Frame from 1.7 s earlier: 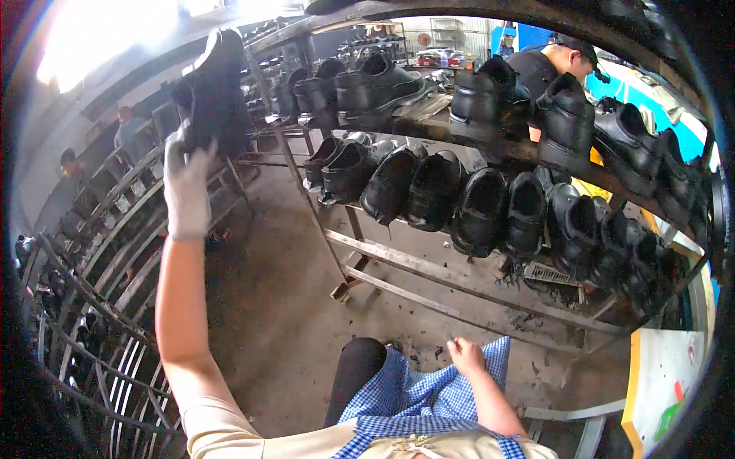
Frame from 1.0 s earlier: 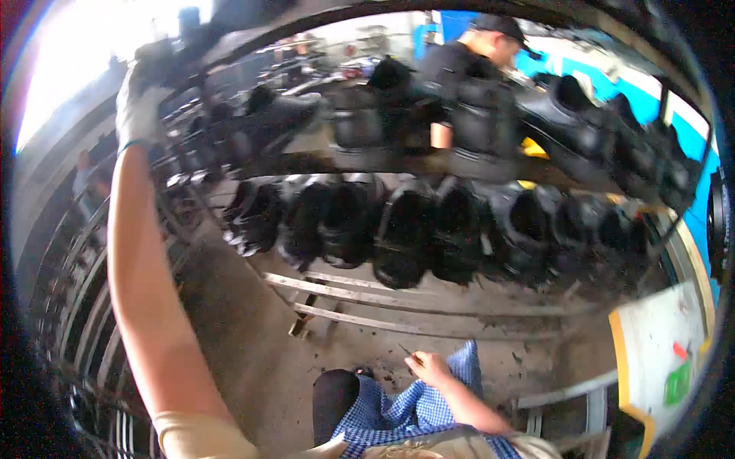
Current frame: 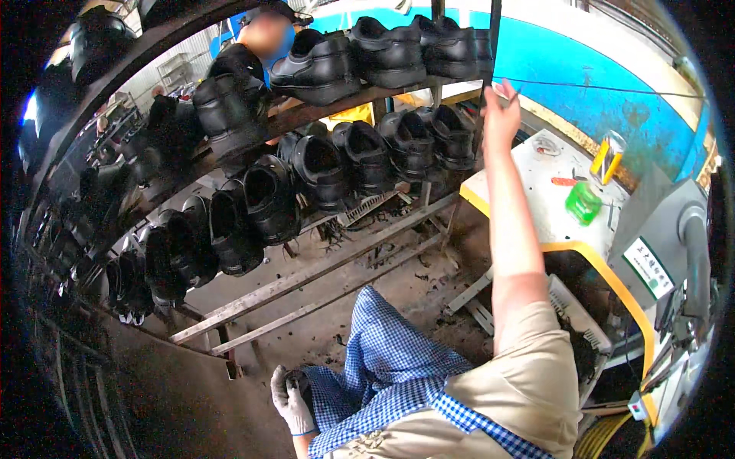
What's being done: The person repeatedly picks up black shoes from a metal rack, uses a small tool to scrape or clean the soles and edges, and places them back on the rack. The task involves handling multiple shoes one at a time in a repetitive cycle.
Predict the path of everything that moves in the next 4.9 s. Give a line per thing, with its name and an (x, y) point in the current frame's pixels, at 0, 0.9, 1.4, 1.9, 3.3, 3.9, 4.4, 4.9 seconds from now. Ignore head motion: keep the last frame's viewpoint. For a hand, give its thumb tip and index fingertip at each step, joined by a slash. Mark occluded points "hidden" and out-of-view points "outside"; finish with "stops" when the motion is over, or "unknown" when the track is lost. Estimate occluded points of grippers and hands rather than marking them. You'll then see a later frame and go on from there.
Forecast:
black leather shoe: (478, 52) (478, 47) (549, 133) (301, 381) (267, 381) (265, 383) (290, 368) (296, 358)
small yellow-handled knife: (505, 98) (565, 137) (617, 184) (333, 316) (300, 361) (287, 357) (317, 317) (327, 352)
left hand: (289, 381)/(281, 368) (310, 378)/(303, 367) (306, 385)/(300, 374) (272, 397)/(283, 372) (302, 383)/(294, 372) (309, 378)/(297, 367) (311, 376)/(301, 357) (303, 367)/(302, 353)
right hand: (488, 87)/(504, 81) (472, 65)/(485, 61) (554, 138)/(619, 143) (332, 373)/(310, 318) (330, 369)/(305, 363) (316, 369)/(291, 359) (321, 334)/(314, 329) (326, 358)/(323, 350)

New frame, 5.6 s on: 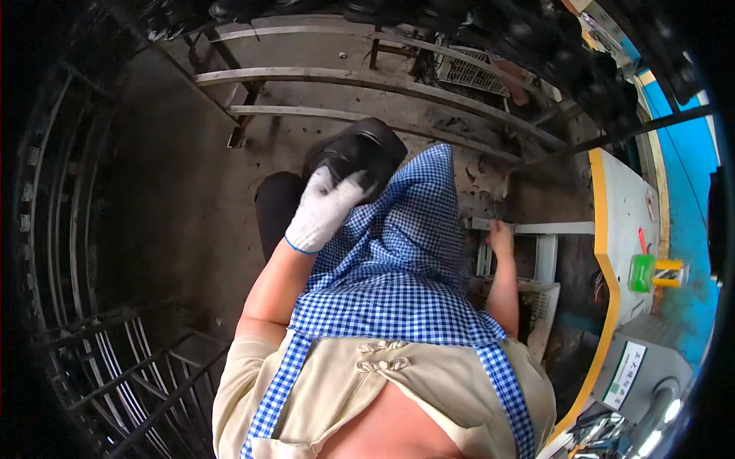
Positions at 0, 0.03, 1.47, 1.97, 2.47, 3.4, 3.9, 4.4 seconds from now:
black leather shoe: (358, 158) (355, 160) (326, 236) (325, 239) (325, 235) (333, 229) (307, 205) (288, 187)
small yellow-handled knife: (496, 216) (492, 210) (357, 190) (352, 194) (367, 186) (380, 181) (370, 176) (394, 216)
left hand: (362, 174)/(368, 158) (371, 183)/(376, 168) (337, 217)/(321, 161) (335, 214)/(320, 165) (334, 213)/(320, 163) (343, 206)/(331, 160) unknown
right hand: (490, 227)/(494, 230) (488, 217)/(489, 218) (389, 200)/(359, 184) (385, 204)/(354, 189) (407, 198)/(377, 186) (414, 193)/(389, 180) (406, 189)/(382, 175) (383, 234)/(391, 175)

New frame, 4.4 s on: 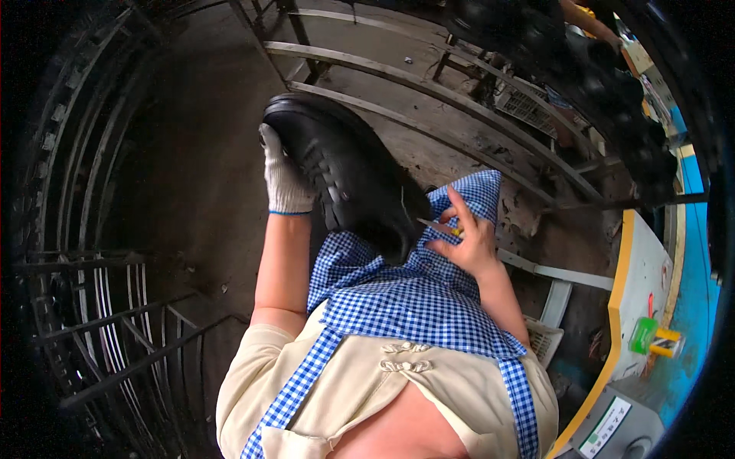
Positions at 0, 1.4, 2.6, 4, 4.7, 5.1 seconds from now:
black leather shoe: (347, 174) (443, 146) (372, 167) (380, 179) (406, 191) (397, 184)
small yellow-handled knife: (442, 228) (494, 204) (408, 220) (415, 211) (501, 197) (456, 198)
left hand: (268, 126)/(300, 113) (406, 185)/(413, 161) (397, 220)/(411, 205) (407, 234)/(413, 220) (371, 227)/(398, 214) (375, 225)/(403, 196)
right hand: (426, 242)/(449, 189) (462, 208)/(498, 156) (440, 195)/(439, 193) (438, 193)/(441, 188) (497, 174)/(495, 170) (478, 217)/(473, 196)

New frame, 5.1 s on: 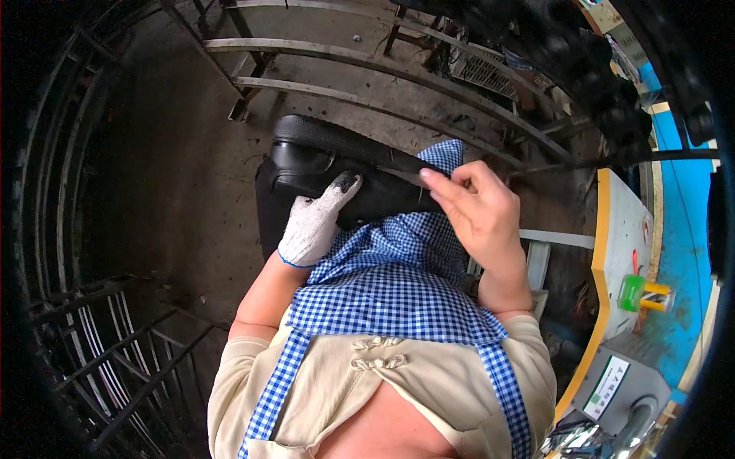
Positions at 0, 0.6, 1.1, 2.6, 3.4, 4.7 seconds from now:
black leather shoe: (350, 170) (346, 174) (345, 172) (393, 167) (529, 98) hidden
small yellow-handled knife: (411, 178) (403, 174) (416, 162) (464, 162) hidden hidden
left hand: (333, 215)/(357, 181) (336, 215)/(357, 179) (331, 218)/(356, 178) (361, 210)/(355, 196) (370, 205)/(426, 207) (338, 186)/(350, 180)
right hand: (439, 195)/(430, 174) (431, 200)/(411, 177) (434, 182)/(427, 164) (436, 159)/(463, 124) (528, 202)/(539, 177) (684, 112)/(694, 131)

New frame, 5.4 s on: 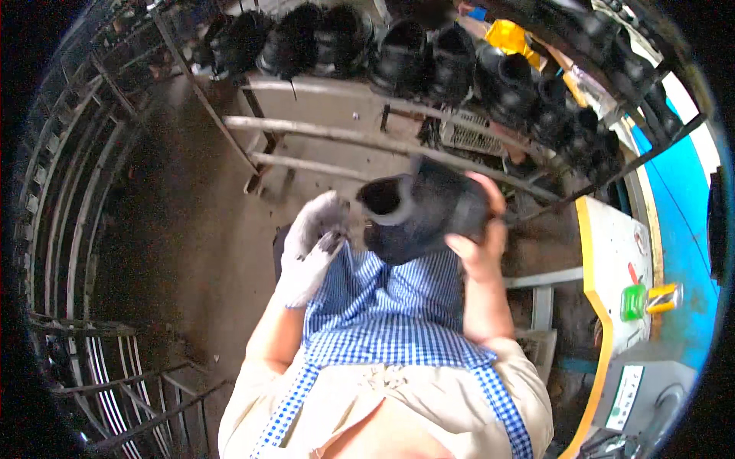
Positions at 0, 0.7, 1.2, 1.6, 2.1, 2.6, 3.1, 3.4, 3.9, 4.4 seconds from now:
black leather shoe: (423, 212) (362, 217) (359, 218) (347, 208) (349, 208) (351, 213) (331, 197) (352, 197) (341, 209) (339, 253)
small yellow-handled knife: hidden (404, 242) (427, 230) (387, 212) (382, 203) (380, 225) (409, 245) (413, 242) (420, 235) (428, 227)
left hand: (339, 232)/(332, 197) (374, 249)/(376, 223) (365, 237)/(370, 219) (355, 229)/(356, 208) (369, 231)/(369, 211) (378, 242)/(378, 228) (340, 221)/(343, 201) (376, 276)/(388, 252) (275, 201)/(260, 177) (352, 239)/(341, 194)
right hand: (444, 233)/(475, 179) (394, 236)/(390, 219) (402, 223)/(408, 220) (409, 235)/(398, 214) (403, 236)/(390, 205) (393, 218)/(390, 206) (393, 248)/(392, 245) (419, 215)/(391, 217) (417, 240)/(385, 228) (408, 230)/(403, 221)

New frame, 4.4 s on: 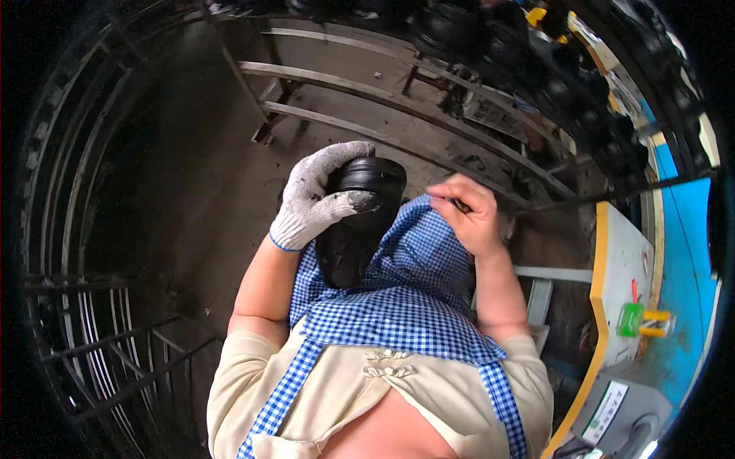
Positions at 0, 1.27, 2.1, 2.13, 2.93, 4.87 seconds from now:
black leather shoe: (358, 218) (372, 235) (386, 179) (390, 179) (698, 234) hidden
black leather shoe: hidden hidden hidden hidden (684, 100) (365, 213)
small yellow-handled knife: (455, 203) (428, 228) hidden hidden hidden (482, 216)
left hand: (374, 204)/(366, 152) (389, 230)/(384, 171) (300, 130)/(303, 113) (303, 131)/(303, 114) (335, 176)/(343, 158) (322, 170)/(303, 140)
right hand: (432, 202)/(429, 192) (437, 234)/(445, 226) (440, 247)/(446, 199) (447, 242)/(448, 201) (656, 284)/(657, 275) (474, 220)/(457, 196)

